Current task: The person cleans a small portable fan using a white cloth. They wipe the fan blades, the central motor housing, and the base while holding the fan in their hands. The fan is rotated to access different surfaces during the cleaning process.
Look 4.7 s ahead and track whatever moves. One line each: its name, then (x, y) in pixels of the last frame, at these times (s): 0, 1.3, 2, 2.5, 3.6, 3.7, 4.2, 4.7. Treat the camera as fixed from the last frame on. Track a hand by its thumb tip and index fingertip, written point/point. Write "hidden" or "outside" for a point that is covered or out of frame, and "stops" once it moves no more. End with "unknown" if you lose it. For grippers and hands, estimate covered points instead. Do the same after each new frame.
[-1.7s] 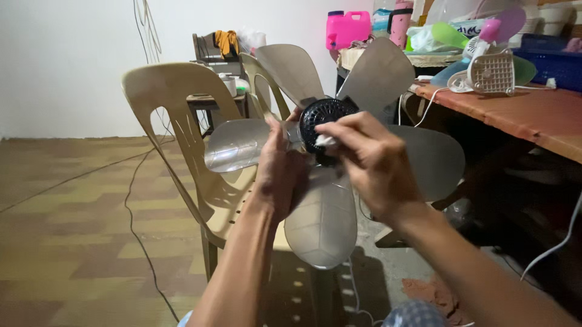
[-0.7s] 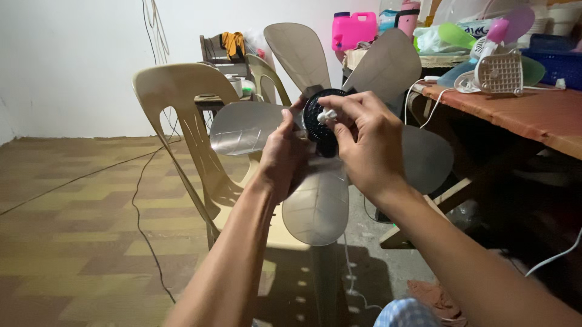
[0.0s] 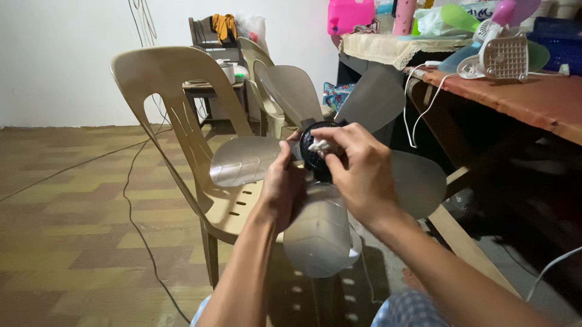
five-blade portable clip fan: (322, 148) (316, 130) (260, 127) (227, 135) (230, 130) stops
small white cloth: (318, 145) (292, 145) (241, 132) (204, 135) (219, 144) (215, 155) (216, 137) (241, 114)
left hand: (283, 141)/(308, 131) (262, 128)/(296, 116) (193, 123)/(239, 106) (158, 125)/(210, 112) (194, 129)/(234, 134) (189, 129)/(231, 131) (191, 128)/(228, 131) (194, 129)/(236, 126)
right hand: (328, 152)/(319, 131) (307, 154)/(295, 133) (252, 147)/(242, 122) (217, 153)/(204, 124) (242, 150)/(217, 138) (241, 150)/(215, 142) (242, 138)/(221, 123) (258, 117)/(242, 101)

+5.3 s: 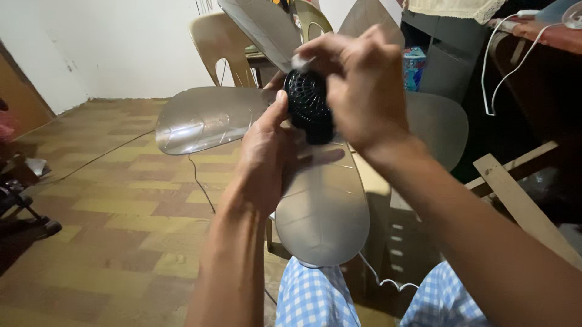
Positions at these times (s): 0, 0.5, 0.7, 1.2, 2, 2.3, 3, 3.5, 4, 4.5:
five-blade portable clip fan: (307, 100) (292, 94) (290, 98) (294, 98) (281, 86) (287, 85) (292, 84) (283, 87) (280, 92) (277, 89)
small white cloth: (299, 63) (311, 86) (270, 100) (272, 141) (271, 86) (293, 65) (278, 128) (278, 130) (299, 124) (307, 127)
left hand: (278, 93)/(310, 101) (251, 94)/(294, 98) (259, 92)/(292, 97) (258, 93)/(293, 92) (222, 75)/(270, 66) (228, 75)/(291, 68) (220, 69)/(297, 83) (214, 77)/(281, 69) (219, 80)/(287, 77) (224, 84)/(288, 80)
right hand: (323, 64)/(296, 48) (324, 102)/(315, 84) (295, 106)/(275, 89) (285, 155)/(270, 138) (288, 88)/(274, 71) (302, 71)/(296, 55) (286, 138)/(278, 124) (282, 145)/(280, 138) (303, 146)/(300, 137) (314, 145)/(309, 136)

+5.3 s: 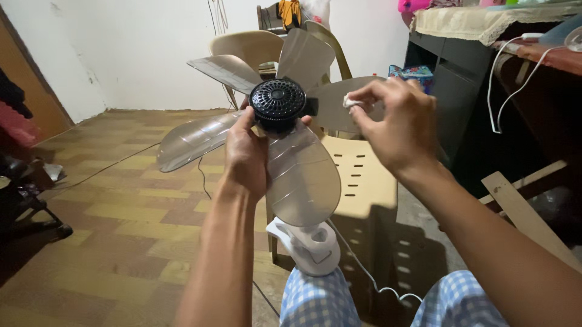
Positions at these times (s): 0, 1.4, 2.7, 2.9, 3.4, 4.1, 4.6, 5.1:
five-blade portable clip fan: (278, 104) (273, 101) (270, 80) (269, 81) (276, 83) (285, 91) (299, 91) (292, 91)
small white cloth: (351, 102) (398, 127) (415, 99) (390, 136) (409, 75) (391, 119) (376, 156) (405, 103)
left hand: (253, 106)/(281, 96) (234, 104)/(258, 98) (305, 144)/(301, 140) (296, 146)/(279, 139) (301, 150)/(295, 131) (297, 160)/(295, 147) (297, 153)/(305, 140) (313, 161)/(306, 148)
right hand: (353, 105)/(354, 101) (367, 83)/(349, 107) (362, 84)/(393, 41) (354, 126)/(369, 109) (388, 82)/(370, 40) (385, 81)/(347, 45) (359, 184)/(310, 176) (405, 113)/(385, 52)

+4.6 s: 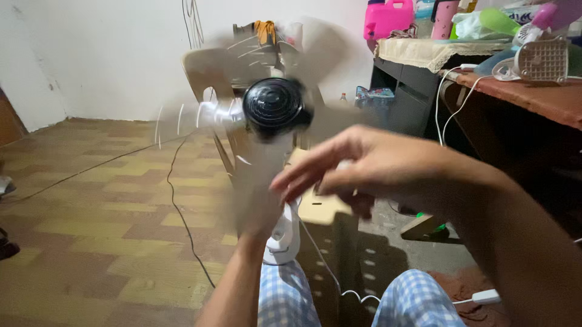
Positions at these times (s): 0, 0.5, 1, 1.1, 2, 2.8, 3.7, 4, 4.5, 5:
five-blade portable clip fan: (274, 106) (267, 106) (280, 110) (280, 110) (275, 102) (260, 89) (259, 100) (270, 79) (279, 83) (288, 81)
small white cloth: (345, 167) (370, 120) (364, 95) (362, 103) (327, 253) hidden hidden hidden hidden hidden
left hand: (272, 166)/(280, 153) (287, 173)/(281, 161) (287, 177)/(279, 159) (287, 177)/(279, 159) (290, 167)/(284, 154) (286, 168)/(281, 159) (93, 160)/(97, 165) unknown
right hand: (330, 193)/(285, 185) (370, 129)/(352, 75) (382, 90)/(324, 39) (377, 91)/(321, 42) (304, 281)/(268, 289) (326, 189)/(301, 177) (308, 122)/(311, 130) (318, 110)/(321, 117) (328, 113)/(329, 126) (340, 112)/(335, 122)

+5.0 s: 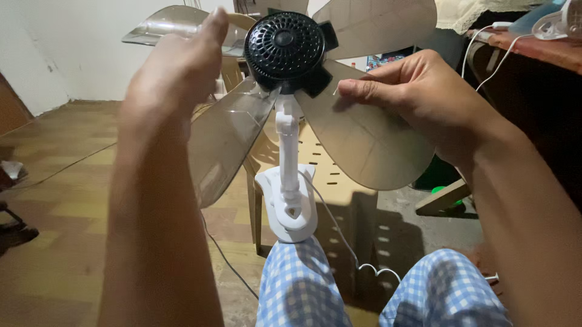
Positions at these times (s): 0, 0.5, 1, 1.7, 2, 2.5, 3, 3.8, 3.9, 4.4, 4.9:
five-blade portable clip fan: (285, 49) (287, 46) (288, 55) (282, 55) (272, 48) (274, 44) (288, 43) (276, 60) (265, 61) (160, 85) (63, 125)
small white cloth: hidden (432, 50) (287, 16) (295, 41) (439, 72) (410, 96) (395, 40) outside hidden hidden hidden
left hand: (215, 17)/(214, 68) (267, 34)/(252, 76) (273, 39)/(262, 76) (268, 35)/(249, 77) (245, 34)/(244, 70) (247, 32)/(247, 61) (267, 24)/(249, 35) (262, 48)/(234, 84) (249, 49)/(226, 82) (136, 73)/(118, 111) outside
right hand: (346, 91)/(340, 102) (418, 9)/(387, 43) (297, 29)/(308, 23) (299, 56)/(298, 34) (448, 46)/(434, 49) (398, 35)/(384, 63) outside outside (333, 5)/(365, 30) (227, 138)/(222, 135) (134, 182)/(137, 174)

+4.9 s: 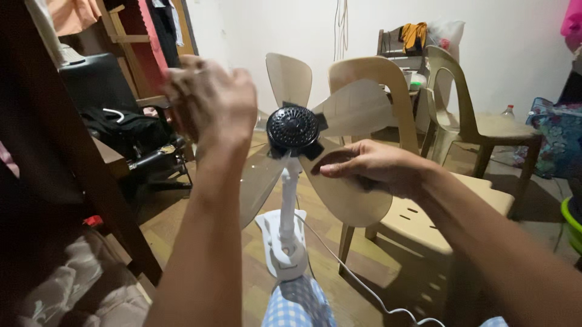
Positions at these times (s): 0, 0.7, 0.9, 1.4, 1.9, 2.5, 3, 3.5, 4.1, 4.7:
five-blade portable clip fan: (293, 131) (333, 169) (361, 190) (405, 214) (405, 221) (406, 228) (402, 215) (405, 218) (408, 226) (414, 225)
small white cloth: hidden hidden hidden (503, 164) (385, 142) (381, 149) (375, 128) (384, 115) (397, 106) (380, 105)
left hand: (246, 68)/(219, 91) (308, 90)/(342, 102) (318, 102)/(369, 110) (343, 120)/(404, 125) (354, 112)/(412, 126) (346, 121)/(406, 133) (347, 100)/(405, 109) (350, 100)/(408, 109) (356, 108)/(404, 125) (353, 108)/(406, 120)
right hand: (324, 172)/(316, 170) (372, 220)/(360, 215) (403, 238)/(396, 234) (504, 151)/(472, 166) (391, 150)/(385, 124) (389, 150)/(384, 152) (384, 123)/(382, 129) (395, 111)/(386, 115) (399, 104)/(395, 106) (387, 102)/(386, 99)

